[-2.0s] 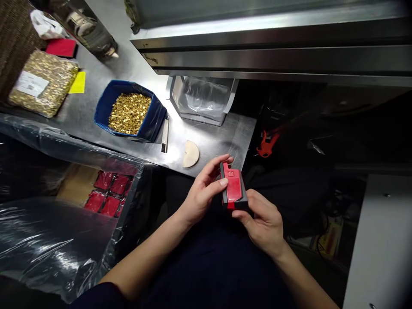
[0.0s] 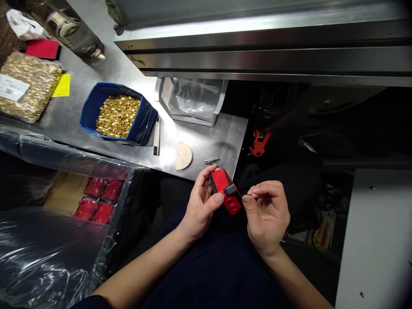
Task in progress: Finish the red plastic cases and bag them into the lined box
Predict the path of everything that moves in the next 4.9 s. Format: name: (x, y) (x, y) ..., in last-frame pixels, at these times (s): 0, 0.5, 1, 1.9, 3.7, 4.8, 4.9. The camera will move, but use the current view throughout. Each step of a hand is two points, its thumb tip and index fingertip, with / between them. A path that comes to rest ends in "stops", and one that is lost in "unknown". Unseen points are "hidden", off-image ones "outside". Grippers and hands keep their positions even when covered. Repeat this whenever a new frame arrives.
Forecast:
red and black plastic case: (225, 191) (225, 195) (231, 203) (229, 197) (238, 188) (227, 186) (226, 187)
left hand: (224, 194)/(216, 168) (209, 175)/(220, 169) (220, 182)/(233, 178) (224, 187)/(222, 164) (173, 159)/(175, 159) (181, 183)/(180, 186) (182, 186)/(181, 190)
right hand: (247, 194)/(253, 195) (231, 210)/(225, 199) (231, 223)/(227, 221) (241, 190)/(230, 182) (252, 183)/(248, 175) (236, 183)/(232, 175) (234, 184)/(230, 176)

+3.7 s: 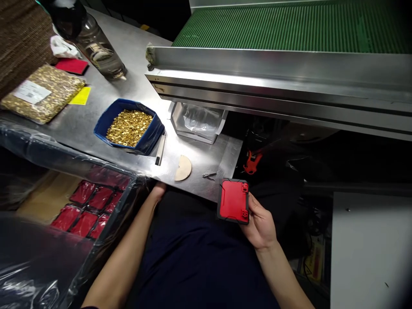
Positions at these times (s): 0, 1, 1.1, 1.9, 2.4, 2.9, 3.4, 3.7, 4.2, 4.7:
red and black plastic case: (234, 201) (223, 198) (223, 199) (203, 211) (171, 228) (196, 230) (203, 233) stops
beige half-round pad: (183, 168) (183, 168) (183, 168) (183, 168) (180, 168) (224, 210) (217, 226) (219, 230) (214, 230) (211, 229)
left hand: (173, 171)/(173, 171) (178, 194)/(177, 198) (179, 198)/(178, 201) (190, 196)/(206, 185) (143, 211)/(178, 195) (187, 203)/(207, 203) (200, 205)/(215, 211) stops
right hand: (246, 196)/(243, 189) (231, 196)/(229, 189) (230, 197)/(227, 189) (221, 196)/(214, 207) (178, 173)/(185, 164) (223, 213)/(222, 206) (219, 240)/(220, 240) (222, 239)/(225, 243) (221, 238)/(224, 242) (219, 239)/(218, 239)

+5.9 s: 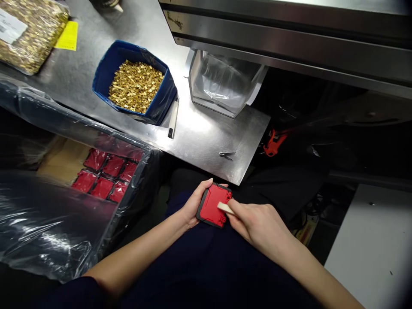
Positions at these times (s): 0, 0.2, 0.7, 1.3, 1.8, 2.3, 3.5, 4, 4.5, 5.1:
red and black plastic case: (214, 205) (213, 204) (213, 205) (213, 204) (209, 203) (210, 200) (210, 199) (201, 196) (219, 200) (225, 201)
beige half-round pad: (226, 208) (221, 205) (220, 208) (228, 207) (209, 140) (210, 136) stops
orange air blow gun: (274, 142) (274, 142) (274, 142) (274, 142) (274, 142) (274, 142) (273, 143) (276, 175) (279, 226) (287, 198)
left hand: (212, 180)/(227, 187) (212, 179)/(227, 187) (212, 179)/(227, 187) (212, 179)/(226, 187) (201, 176)/(221, 184) (204, 176)/(218, 187) (203, 173)/(221, 177) (192, 180)/(200, 172) (226, 219)/(217, 175) (220, 221)/(233, 172)
right hand: (228, 215)/(229, 218) (228, 214)/(231, 217) (227, 213)/(230, 216) (228, 211)/(231, 214) (208, 135)/(211, 136) (206, 191)/(208, 167) (280, 147)/(271, 135) (279, 174)/(269, 165) (296, 224)/(294, 229) (295, 204)/(298, 207)

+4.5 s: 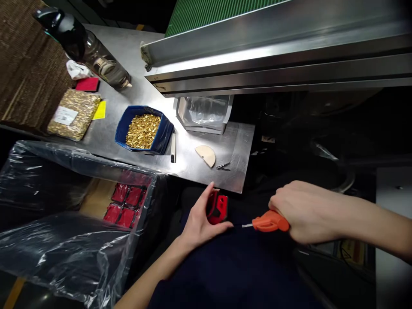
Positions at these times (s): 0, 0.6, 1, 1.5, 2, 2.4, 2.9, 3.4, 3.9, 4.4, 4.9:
red and black plastic case: (218, 208) (222, 208) (204, 207) (206, 214) (220, 184) (220, 173) (232, 184) (229, 175) stops
orange air blow gun: (271, 222) (272, 194) (273, 166) (263, 148) (266, 148) stops
small clear plastic bag: hidden hidden hidden hidden hidden hidden hidden (208, 114) (208, 113) (235, 135) (252, 160)
left hand: (229, 225)/(215, 185) (225, 229)/(226, 180) (198, 200)/(210, 183) (195, 195)/(214, 189) (211, 166)/(230, 172) (211, 157)/(230, 162) (211, 171)/(212, 173) (213, 109)/(209, 111) (203, 109)/(205, 114) (226, 139)/(226, 139) (242, 161)/(237, 162)
right hand: (294, 220)/(293, 225) (289, 200)/(291, 202) (277, 164)/(267, 157) (267, 148)/(260, 139) (274, 150)/(277, 142) (264, 173)/(258, 177) (239, 189)/(243, 185) (245, 185)/(247, 189) (244, 164)/(242, 168) (235, 142)/(231, 145) (248, 161)/(261, 173)

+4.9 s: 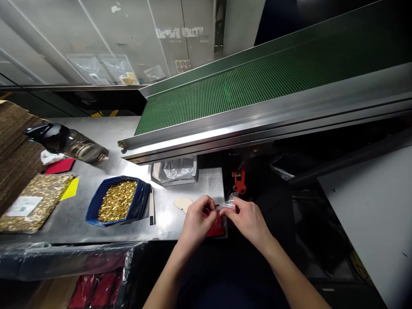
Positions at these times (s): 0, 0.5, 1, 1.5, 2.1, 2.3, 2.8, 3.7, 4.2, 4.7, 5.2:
red and black plastic case: (216, 224) (216, 224) (216, 224) (216, 224) (235, 210) (224, 234) (228, 235) (226, 225) (229, 223) (219, 245) (220, 237)
small clear plastic bag: (225, 206) (219, 203) (210, 212) (191, 225) (199, 218) (206, 214) (222, 214) (224, 219) (228, 220) (217, 242) (218, 236)
left hand: (217, 210)/(213, 212) (208, 206)/(207, 205) (199, 210)/(196, 214) (180, 218)/(177, 226) (189, 214)/(190, 227) (202, 214)/(198, 233) (212, 218)/(215, 220) (218, 237)/(218, 231) (234, 255)/(241, 254) (204, 230)/(204, 235) (199, 231)/(201, 231)
right hand: (222, 207)/(236, 215) (230, 203)/(239, 212) (223, 207)/(222, 212) (223, 250)/(223, 255) (234, 224)/(232, 219) (232, 245)/(231, 246) (232, 245)/(232, 246) (232, 233)/(233, 236) (235, 229)/(233, 233) (233, 244)/(227, 249) (237, 251)/(227, 250)

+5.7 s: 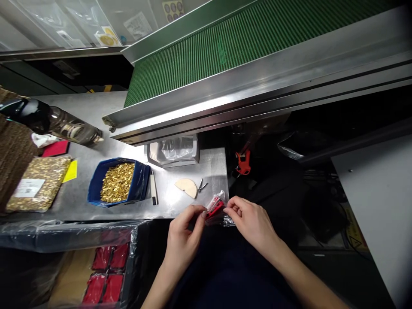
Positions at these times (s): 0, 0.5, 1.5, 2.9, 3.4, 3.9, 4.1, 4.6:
red and black plastic case: (216, 209) (214, 210) (218, 210) (214, 196) (224, 198) (225, 215) (235, 234) (232, 218)
small clear plastic bag: (217, 211) (219, 212) (215, 210) (214, 194) (225, 197) (227, 217) (235, 234) (232, 221)
left hand: (204, 215)/(207, 214) (202, 222)/(202, 212) (200, 212)/(201, 205) (212, 205)/(207, 187) (221, 207)/(220, 181) (223, 197)/(231, 202) (230, 202)/(238, 220) (238, 239)/(224, 196)
right hand: (229, 209)/(231, 208) (237, 205)/(237, 209) (231, 199)/(227, 199) (224, 187)/(225, 191) (233, 199)/(236, 203) (235, 223)/(239, 233) (235, 226)/(242, 239) (238, 204)/(240, 215)

